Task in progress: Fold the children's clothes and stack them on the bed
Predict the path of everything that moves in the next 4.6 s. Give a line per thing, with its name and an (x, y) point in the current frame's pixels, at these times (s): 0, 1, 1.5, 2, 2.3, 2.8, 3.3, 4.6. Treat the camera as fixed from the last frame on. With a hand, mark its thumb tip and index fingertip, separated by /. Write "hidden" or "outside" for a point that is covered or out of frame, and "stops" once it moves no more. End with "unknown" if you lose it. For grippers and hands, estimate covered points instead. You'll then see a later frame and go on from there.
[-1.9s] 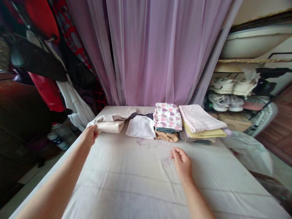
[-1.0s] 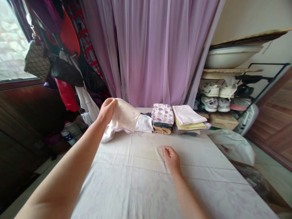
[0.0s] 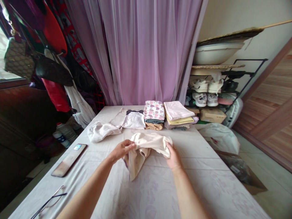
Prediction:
cream patterned children's shirt: (147, 148) (145, 155) (143, 167) (130, 144) (118, 103) (144, 136) (150, 148) (146, 157)
left hand: (136, 145)/(135, 146) (158, 155)/(155, 151) (154, 142)/(156, 150) (116, 129)/(115, 125) (89, 83)/(86, 79) (154, 162)/(155, 153) (127, 138)/(127, 132) unknown
right hand: (164, 142)/(159, 140) (163, 145)/(159, 145) (165, 138)/(163, 136) (151, 112)/(150, 111) (147, 82)/(144, 80) (174, 132)/(171, 131) (167, 151)/(165, 150) (169, 146)/(171, 141)

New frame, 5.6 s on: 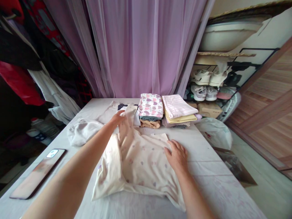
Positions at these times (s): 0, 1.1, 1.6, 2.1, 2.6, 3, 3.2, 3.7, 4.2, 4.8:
cream patterned children's shirt: (139, 161) (137, 154) (136, 153) (136, 155) (138, 155) (139, 158) (140, 158) (137, 157) (134, 160) (136, 159)
left hand: (128, 117)/(126, 113) (108, 140)/(112, 137) (108, 139)/(108, 138) unknown
right hand: (167, 147)/(167, 142) (161, 144)/(160, 140) (144, 182)/(141, 182) (144, 183)/(141, 182) (145, 185)/(140, 184) (143, 186)/(142, 188) (143, 188)/(140, 186) (172, 192)/(160, 186) (173, 193)/(164, 196) (164, 136)/(165, 131)

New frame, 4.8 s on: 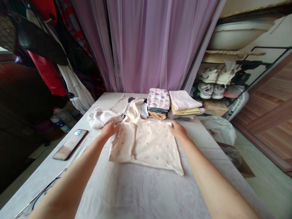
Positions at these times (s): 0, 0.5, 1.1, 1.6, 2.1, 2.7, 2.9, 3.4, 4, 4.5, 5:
left hand: (121, 125)/(119, 124) (122, 122)/(121, 121) (141, 132)/(138, 125) (141, 132)/(138, 125) (146, 153)/(146, 143) (138, 150)/(141, 147) (135, 154)/(135, 144) (135, 164)/(136, 150) (136, 166)/(136, 150) (136, 165)/(137, 151) (135, 164)/(134, 148)
right hand: (169, 125)/(170, 122) (168, 123)/(169, 119) (157, 132)/(160, 125) (159, 149)/(160, 140) (164, 151)/(165, 142) (165, 151)/(165, 143) (166, 151)/(165, 143) (132, 125)/(134, 123) (140, 124)/(140, 122) (142, 125)/(141, 124) (141, 123)/(140, 121)

